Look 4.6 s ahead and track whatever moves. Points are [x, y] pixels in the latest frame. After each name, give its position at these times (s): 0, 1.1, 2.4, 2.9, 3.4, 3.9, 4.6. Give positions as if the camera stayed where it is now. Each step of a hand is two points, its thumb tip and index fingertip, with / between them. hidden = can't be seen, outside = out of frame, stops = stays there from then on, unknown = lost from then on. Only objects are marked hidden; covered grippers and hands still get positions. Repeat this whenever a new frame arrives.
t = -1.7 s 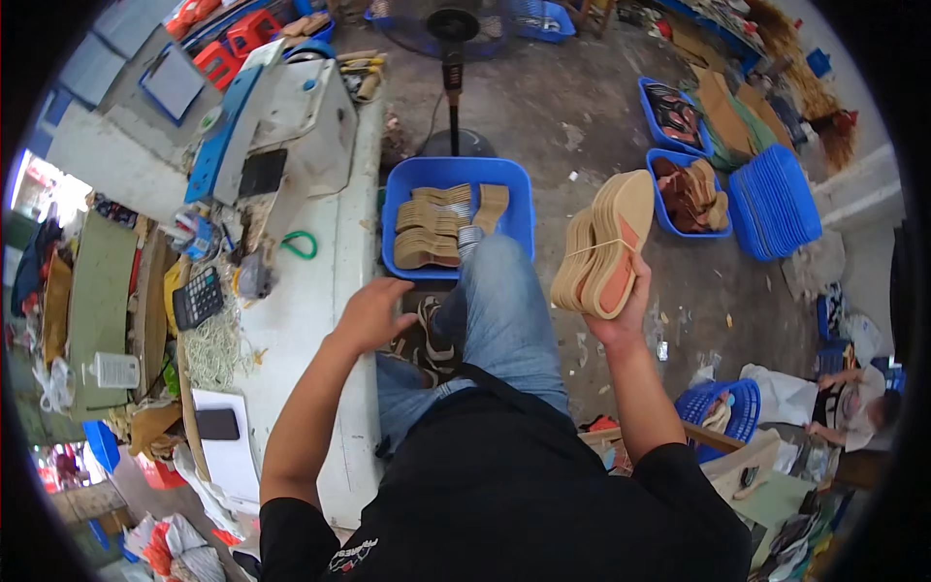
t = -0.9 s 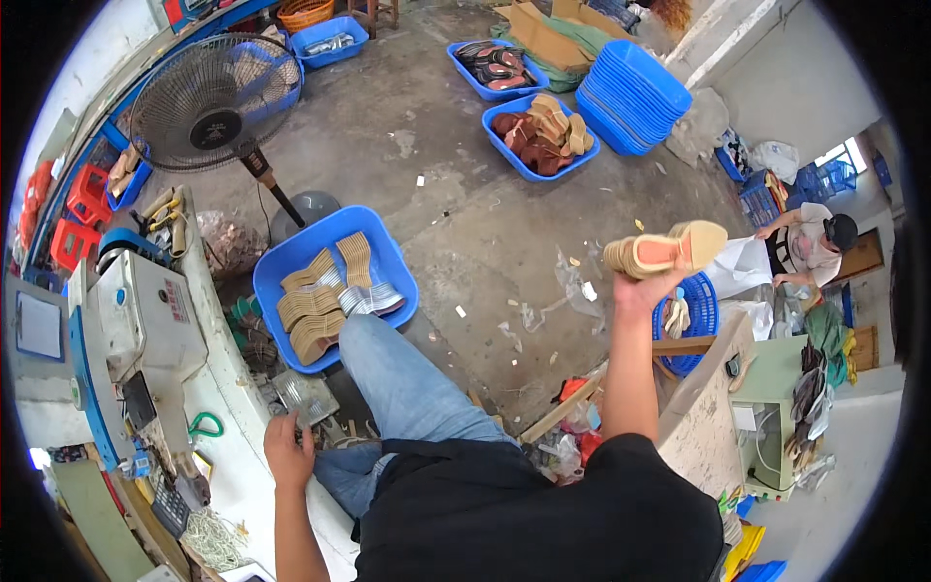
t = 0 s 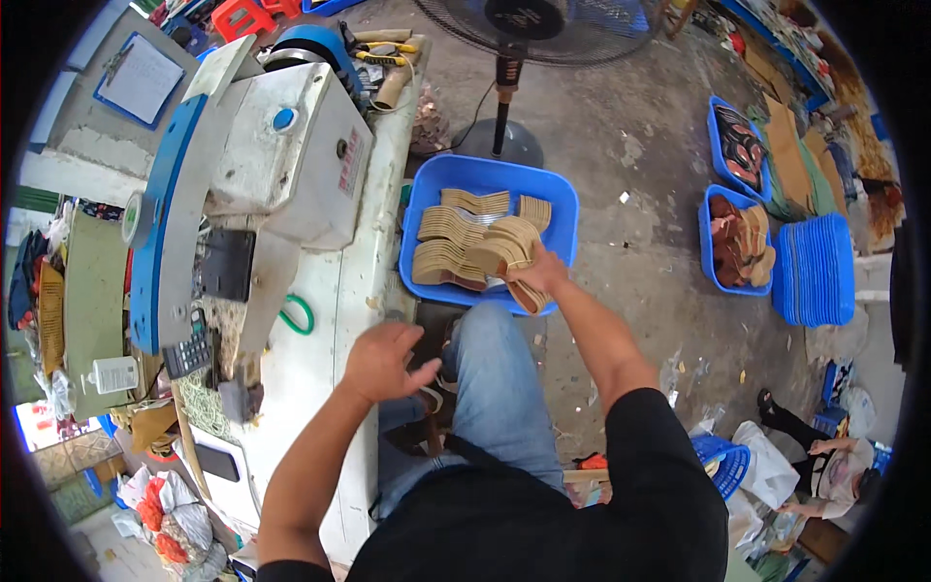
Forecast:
bundle of tan insoles: [509, 259] [456, 232] hidden hidden hidden hidden hidden
left hand: [435, 363]/[419, 334] [434, 378]/[420, 343] [380, 559]/[369, 551] outside outside outside outside
right hand: [511, 280]/[542, 242] [472, 252]/[480, 233] [373, 533]/[368, 523] [333, 519]/[330, 516] [329, 506]/[331, 505] stops

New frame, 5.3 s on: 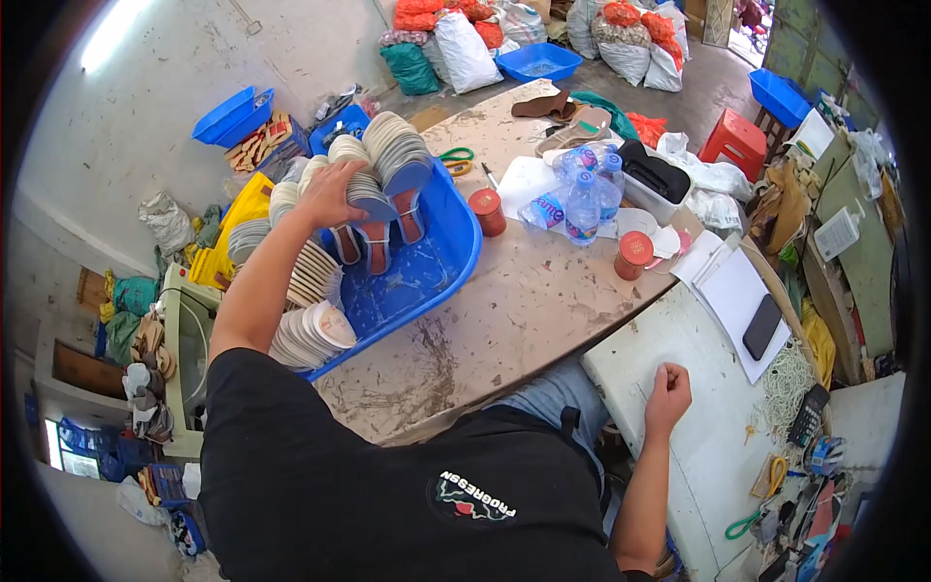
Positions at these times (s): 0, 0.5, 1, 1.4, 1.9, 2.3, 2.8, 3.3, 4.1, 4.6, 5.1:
stack of silver-edged insoles: [372, 212] [378, 206] [356, 209] [446, 139] [719, 432] [717, 471] [721, 377] [721, 421] [667, 360] [678, 380] [714, 446]
stack of silver-edged insoles: hidden hidden hidden hidden hidden hidden hidden hidden [677, 529] [692, 519] [719, 459]
white rubber band: hidden hidden hidden [456, 218] [695, 433] [701, 477] hidden hidden hidden hidden hidden
left hand: [361, 213]/[365, 161] [363, 218]/[378, 172] [334, 228]/[352, 181] [417, 145]/[480, 51] [729, 423]/[721, 432] [722, 454]/[717, 470] [730, 367]/[726, 374] [697, 432]/[708, 398] [684, 342]/[695, 352] [701, 368]/[735, 383] [677, 509]/[706, 486]
right hand: [658, 368]/[661, 365] [413, 183]/[402, 165] [414, 178]/[404, 160] [448, 258]/[491, 140] [721, 443]/[737, 439] [691, 495]/[689, 494] [733, 440]/[729, 440] [670, 436]/[687, 432] [636, 531]/[660, 523] [660, 512]/[678, 512] [670, 477]/[695, 480]

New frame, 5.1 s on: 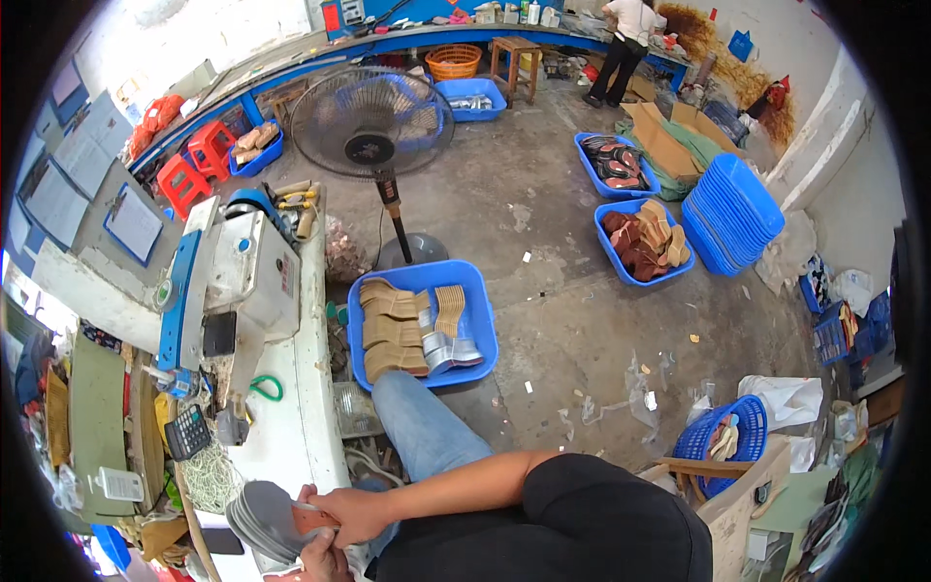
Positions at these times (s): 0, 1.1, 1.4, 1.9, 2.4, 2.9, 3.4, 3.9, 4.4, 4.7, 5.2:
stack of silver-edged insoles: [284, 521] [299, 517] [299, 526] [304, 528] [307, 524] [313, 515] [279, 519] stops
silver-edged red-brown insole: hidden [299, 518] [294, 526] [302, 523] [305, 519] [310, 509] [297, 507] [299, 505] [279, 497] [269, 505] [270, 497]
left hand: [328, 529]/[299, 491] [284, 537]/[267, 514] [271, 541]/[258, 527] [297, 532]/[277, 509] [299, 525]/[282, 502] [305, 515]/[290, 496] [298, 510]/[279, 492] [295, 515]/[299, 493] [281, 517]/[283, 507] [268, 519]/[262, 508] [283, 514]/[276, 502]
right hand: [334, 542]/[309, 510] [568, 91]/[585, 45] [386, 305]/[374, 273] [293, 507]/[282, 487] [285, 489]/[294, 491] [289, 477]/[296, 481] [292, 494]/[286, 481] [289, 470]/[289, 470] [302, 496]/[306, 504] [283, 501]/[309, 495] [294, 500]/[315, 494]

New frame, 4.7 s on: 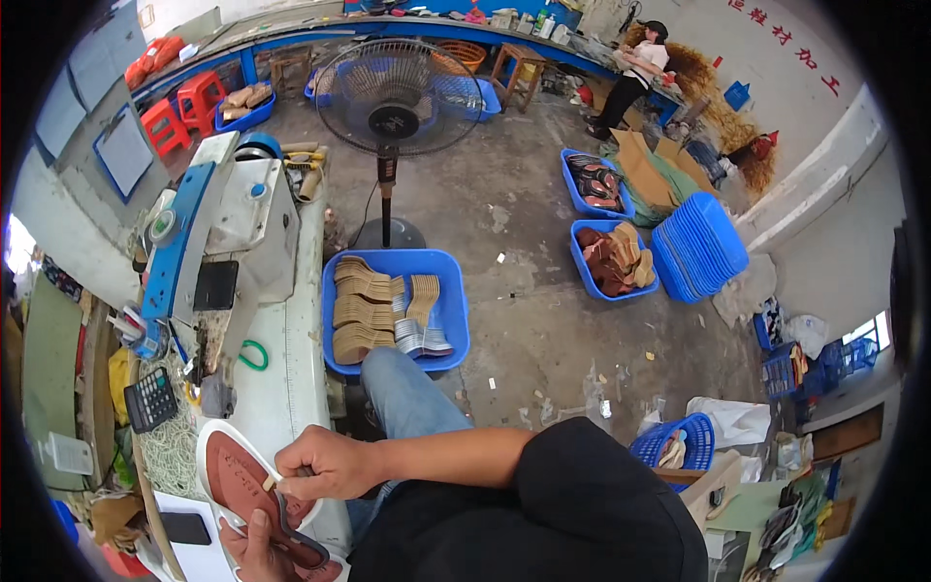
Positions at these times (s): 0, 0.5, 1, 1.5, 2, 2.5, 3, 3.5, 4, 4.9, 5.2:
silver-edged red-brown insole: [259, 495] [261, 487] [260, 481] [260, 533] [251, 486] [220, 409] [199, 409] [197, 439] [235, 443] [221, 491] [208, 513]
left hand: [254, 512]/[243, 498] [275, 505]/[263, 491] [286, 497]/[277, 490] [268, 539]/[262, 503] [248, 493]/[235, 494] [210, 414]/[201, 412] [183, 416]/[183, 411] [193, 445]/[193, 447] [238, 447]/[237, 434] [255, 503]/[243, 487] [245, 516]/[228, 497]
right hand: [284, 490]/[312, 482] [298, 489]/[320, 482] [296, 496]/[300, 484] [295, 459]/[298, 467] [277, 463]/[277, 470] [251, 395]/[252, 405] [218, 400]/[234, 397] [204, 394]/[237, 385] [211, 394]/[237, 386] [246, 491]/[242, 475] [254, 547]/[210, 510]

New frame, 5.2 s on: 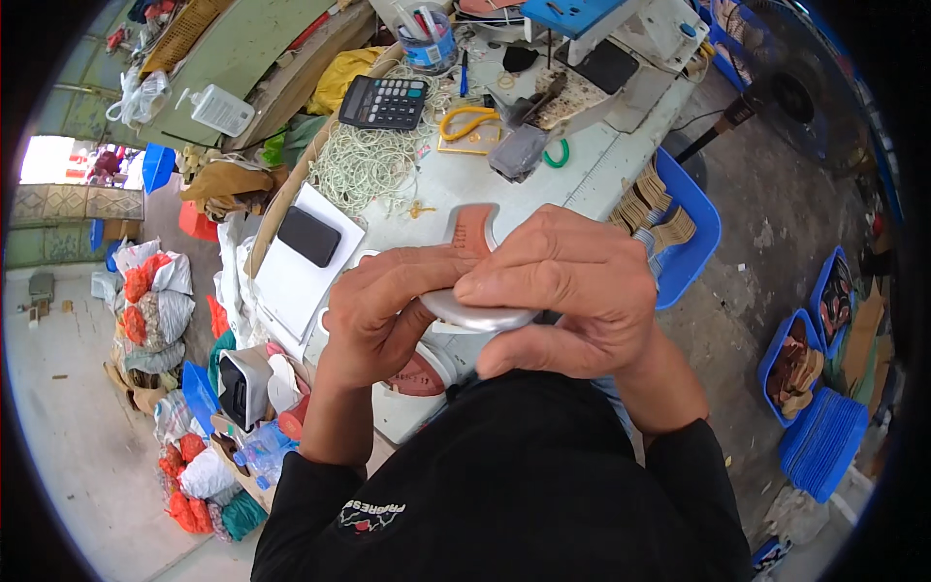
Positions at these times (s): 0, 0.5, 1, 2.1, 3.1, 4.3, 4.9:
stack of silver-edged insoles: [451, 296] [451, 296] [451, 296] [433, 304] [449, 328] [465, 304] [465, 304]
silver-edged red-brown insole: [474, 291] [427, 282] [450, 275] [514, 220] stops
silver-edged red-brown insole: [454, 298] [454, 298] [454, 298] [438, 300] [469, 316] [461, 265] [471, 257]
left hand: [455, 299]/[463, 268] [409, 299]/[418, 227] [354, 237]/[407, 205] [401, 295]/[405, 263] [452, 314]/[449, 277] [470, 306]/[474, 264] [480, 298]/[488, 269]
right hand: [479, 370]/[471, 284] [515, 353]/[472, 282] [534, 322]/[506, 271] [462, 305]/[466, 275] [485, 275]/[488, 275] [512, 274]/[511, 289] [525, 297]/[544, 307]

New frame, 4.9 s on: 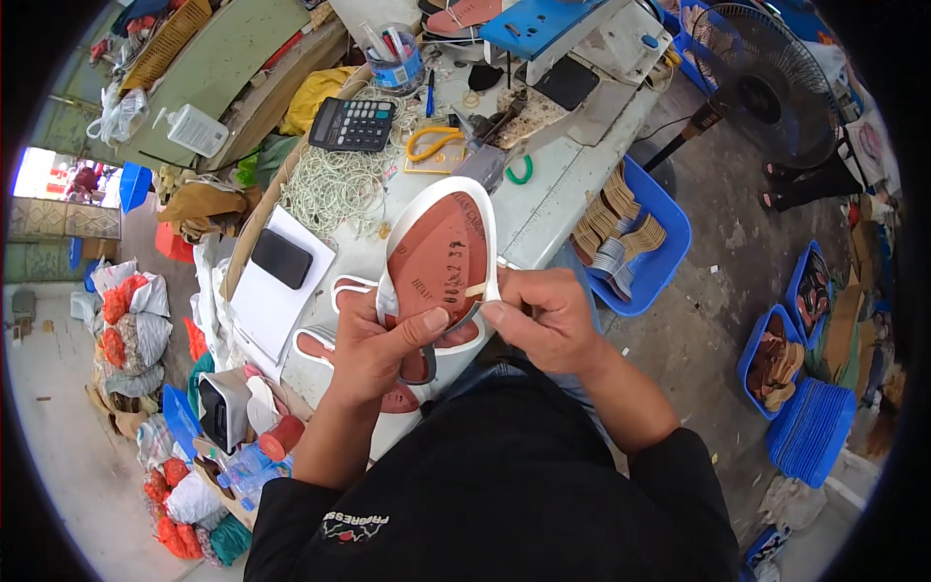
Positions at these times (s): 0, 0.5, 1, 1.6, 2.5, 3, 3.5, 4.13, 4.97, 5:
stack of silver-edged insoles: [364, 300] [364, 300] [364, 300] [364, 300] [364, 300] [364, 300] [364, 300] [364, 300] [416, 310] [416, 309]
silver-edged red-brown insole: [433, 276] [427, 269] [459, 289] [467, 183] [438, 223] [471, 214] [438, 271] [434, 289] [451, 237] [451, 237]
left hand: [443, 316]/[451, 287] [428, 286]/[439, 264] [445, 312]/[440, 300] [437, 168]/[430, 162] [421, 227]/[421, 224] [473, 202]/[475, 193] [435, 287]/[440, 265] [395, 285]/[395, 249] [379, 316]/[385, 290] [379, 319]/[384, 291]
right hand: [487, 313]/[506, 322] [509, 273]/[507, 273] [501, 269]/[490, 277] [503, 191]/[492, 196] [469, 158]/[508, 187] [498, 220]/[501, 257] [459, 288]/[460, 259] [476, 328]/[472, 262] [441, 309]/[444, 271] [440, 310]/[443, 275]

